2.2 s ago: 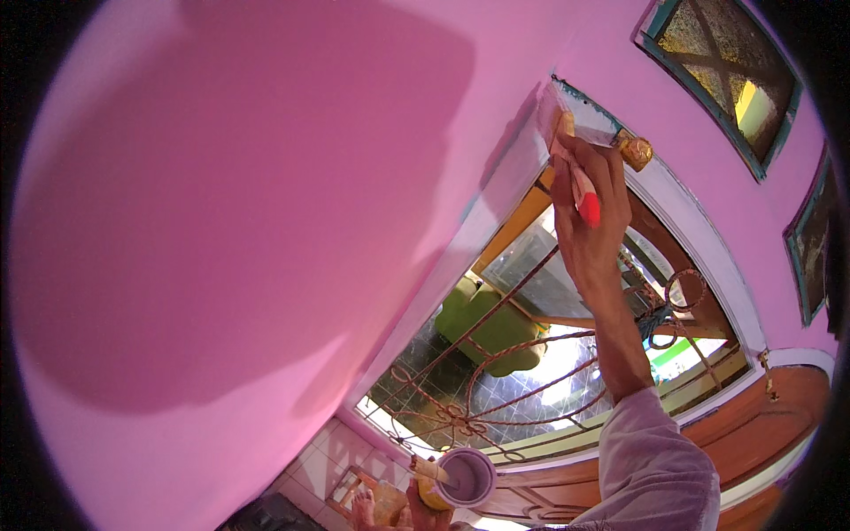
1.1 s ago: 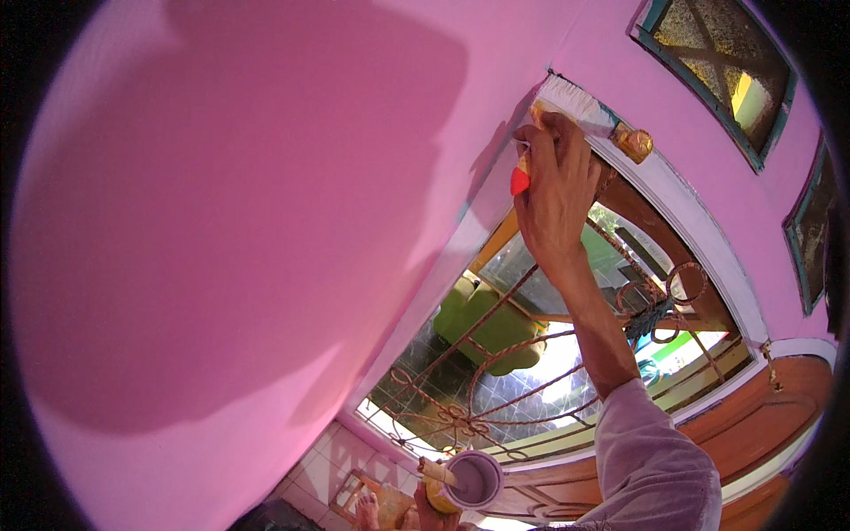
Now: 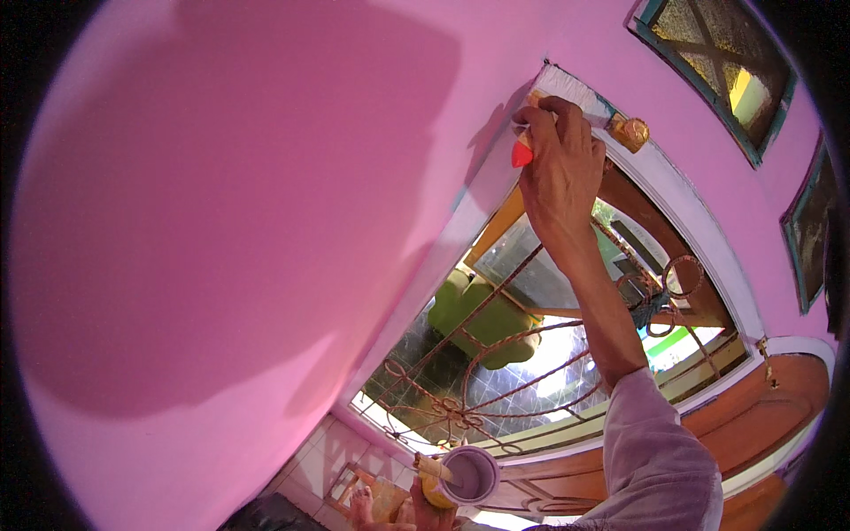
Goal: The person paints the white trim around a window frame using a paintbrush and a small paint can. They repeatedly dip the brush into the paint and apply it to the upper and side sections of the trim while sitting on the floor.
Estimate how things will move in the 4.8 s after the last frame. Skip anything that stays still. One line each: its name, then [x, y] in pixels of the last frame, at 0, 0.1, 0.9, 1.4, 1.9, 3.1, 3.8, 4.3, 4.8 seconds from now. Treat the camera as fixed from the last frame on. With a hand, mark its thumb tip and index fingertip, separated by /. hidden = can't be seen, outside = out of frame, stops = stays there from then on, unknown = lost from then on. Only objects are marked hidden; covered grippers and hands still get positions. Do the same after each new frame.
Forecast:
wooden paintbrush with red handle tip: [545, 114] [542, 115] [563, 138] [576, 139] [573, 146] [562, 144] [554, 143] [548, 125] [545, 131]
left hand: [451, 502]/[428, 477] [435, 495]/[429, 473] [444, 499]/[426, 474] [456, 499]/[425, 477] [456, 500]/[424, 478] [453, 500]/[420, 477] [459, 500]/[427, 476] [428, 492]/[442, 475] [411, 486]/[431, 470]
right hand: [544, 151]/[529, 118] [539, 146]/[525, 115] [549, 164]/[547, 143] [558, 173]/[563, 144] [571, 173]/[563, 149] [557, 167]/[550, 149] [542, 173]/[539, 154] [533, 155]/[526, 130] [534, 166]/[526, 138]

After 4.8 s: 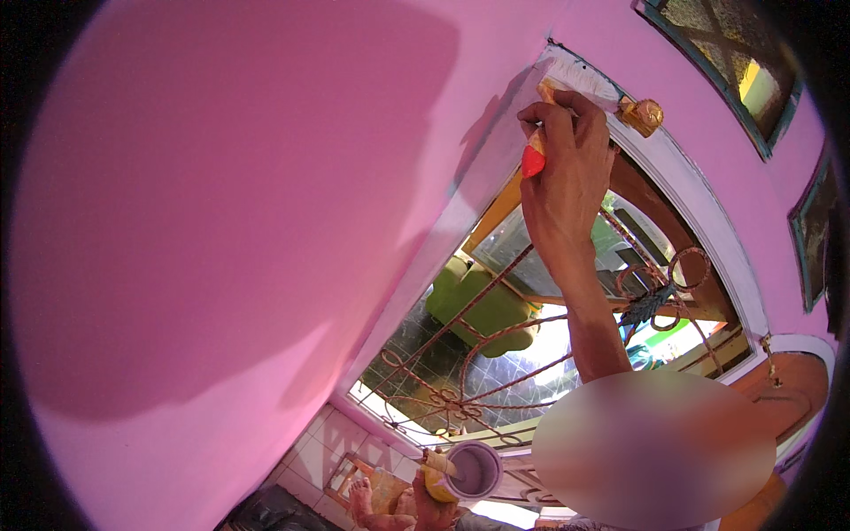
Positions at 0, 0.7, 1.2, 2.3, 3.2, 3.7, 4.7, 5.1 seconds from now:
wooden paintbrush with red handle tip: [551, 109] [553, 131] [551, 160] [508, 216] [531, 340] [493, 416] [466, 413] [487, 415]
small yellow paint can with stir stick: [465, 473] [463, 471] [467, 472] [469, 474] [461, 478] [442, 481] [397, 450] [406, 452]
left hand: [409, 476]/[430, 460] [412, 474]/[436, 458] [412, 474]/[436, 456] [420, 477]/[440, 458] [408, 477]/[429, 457] [394, 482]/[413, 462] [355, 456]/[377, 439] [366, 452]/[387, 439]
right hand: [539, 146]/[531, 116] [540, 159]/[538, 130] [531, 189]/[531, 164] [504, 249]/[497, 223] [542, 332]/[543, 329] [512, 411]/[500, 407] [481, 410]/[474, 406] [511, 410]/[507, 402]

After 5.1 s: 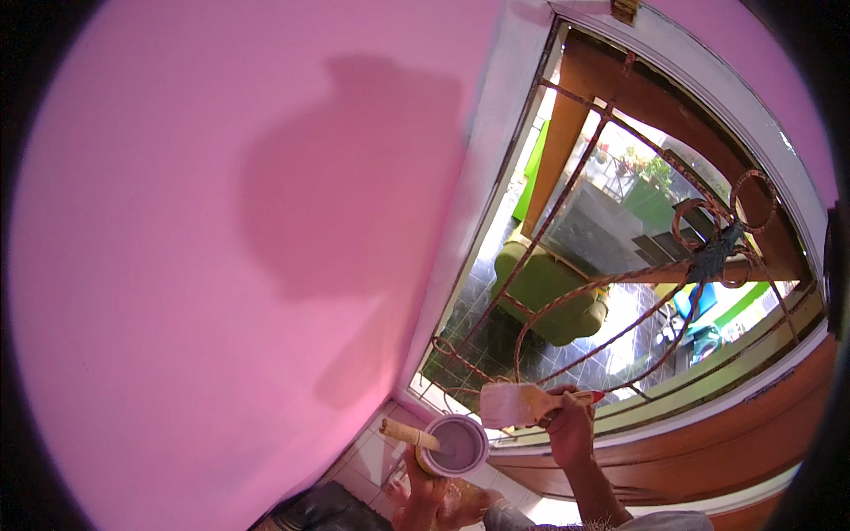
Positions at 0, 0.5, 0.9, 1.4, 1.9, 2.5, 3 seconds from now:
wooden paintbrush with red handle tip: [537, 404] [522, 398] [486, 409] [455, 435] [407, 437] [414, 415] [433, 399]
small yellow paint can with stir stick: [452, 446] [473, 418] [463, 425] [448, 444] [403, 443] [412, 419] [429, 406]
left hand: [408, 444]/[432, 431] [416, 422]/[441, 399] [411, 419]/[445, 392] [400, 427]/[429, 406] [360, 415]/[391, 396] [382, 409]/[405, 393] [402, 390]/[427, 378]
right hand: [564, 398]/[560, 389] [526, 438]/[517, 423] [489, 476]/[478, 434] [692, 331]/[697, 321] [691, 321]/[672, 331] [704, 323]/[677, 327] [707, 332]/[695, 325]

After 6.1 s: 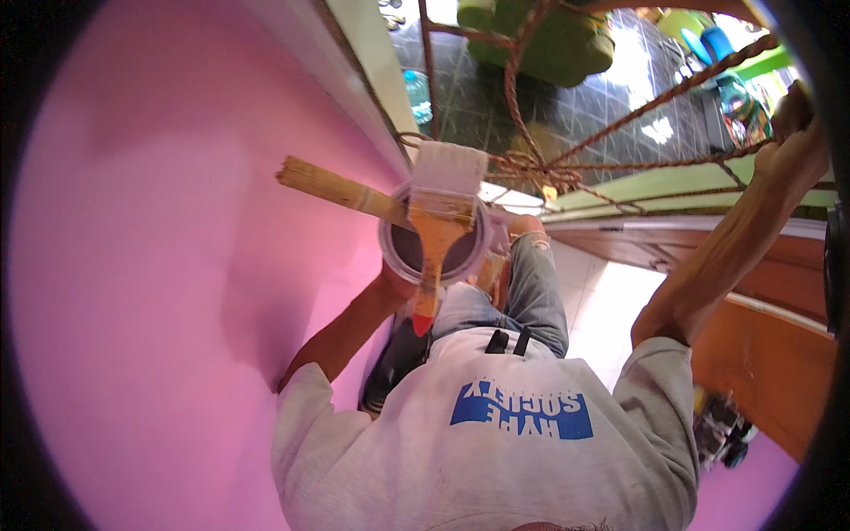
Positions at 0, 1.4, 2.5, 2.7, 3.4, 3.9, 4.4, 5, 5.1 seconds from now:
wooden paintbrush with red handle tip: [440, 228] [436, 185] [448, 157] [450, 154] [471, 144] [503, 128] [525, 147] [620, 38] hidden
small yellow paint can with stir stick: [433, 235] [440, 187] [445, 180] [445, 180] [441, 177] [433, 172] [427, 166] [427, 172] [432, 171]
left hand: [391, 199]/[430, 190] [364, 187]/[421, 164] [373, 182]/[427, 160] [373, 181]/[429, 161] [370, 181]/[425, 158] [361, 176]/[414, 150] [361, 181]/[415, 153] [364, 187]/[419, 156] [367, 185]/[421, 156]

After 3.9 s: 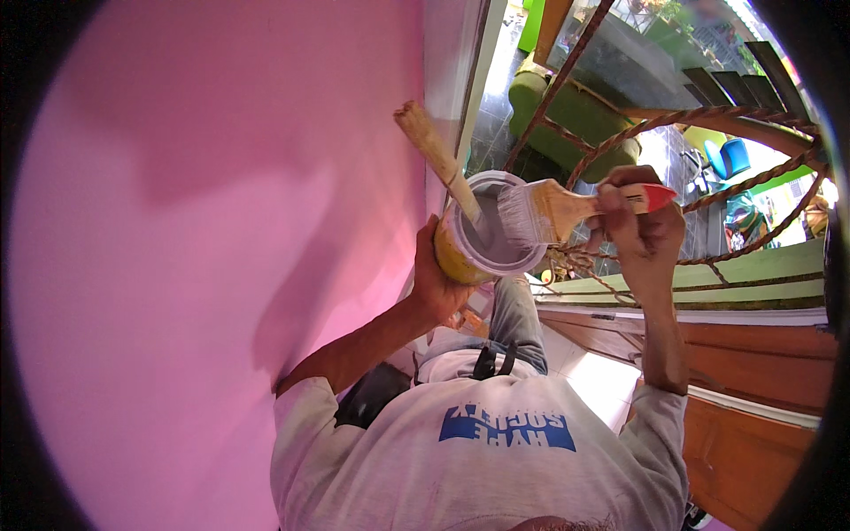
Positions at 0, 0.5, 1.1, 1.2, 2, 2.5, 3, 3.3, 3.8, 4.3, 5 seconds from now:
wooden paintbrush with red handle tip: [574, 208] [569, 227] [669, 171] [739, 108] outside hidden hidden hidden hidden hidden hidden
right hand: [601, 196]/[600, 189] [618, 228]/[597, 215] [711, 226]/[713, 195] [773, 190]/[785, 164] unknown

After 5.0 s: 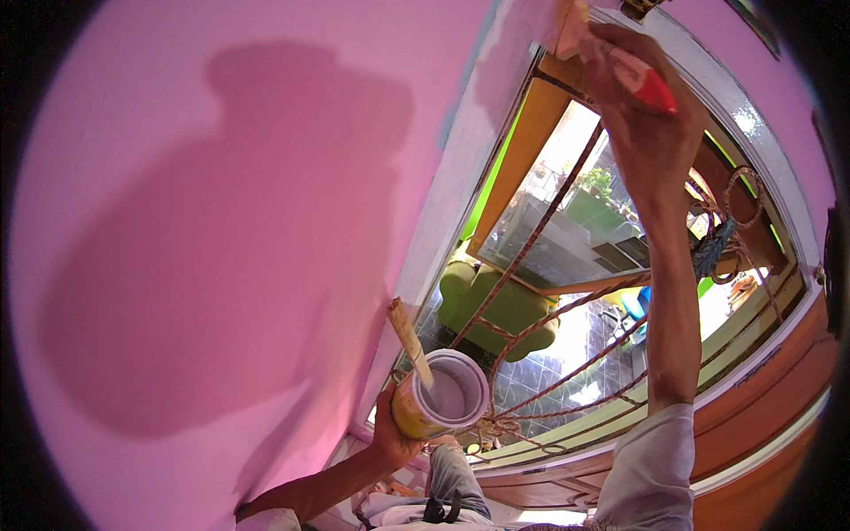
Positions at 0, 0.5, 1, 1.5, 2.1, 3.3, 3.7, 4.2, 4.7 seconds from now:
wooden paintbrush with red handle tip: [591, 46] [582, 47] [602, 78] [623, 63] [629, 59] [614, 57] [591, 63] [625, 71] [633, 70]
right hand: [587, 62]/[592, 38] [577, 64]/[578, 38] [606, 88]/[608, 64] [625, 81]/[630, 58] [635, 81]/[638, 59] [610, 80]/[617, 58] [598, 100]/[597, 61] [631, 105]/[627, 64] [636, 111]/[635, 70]

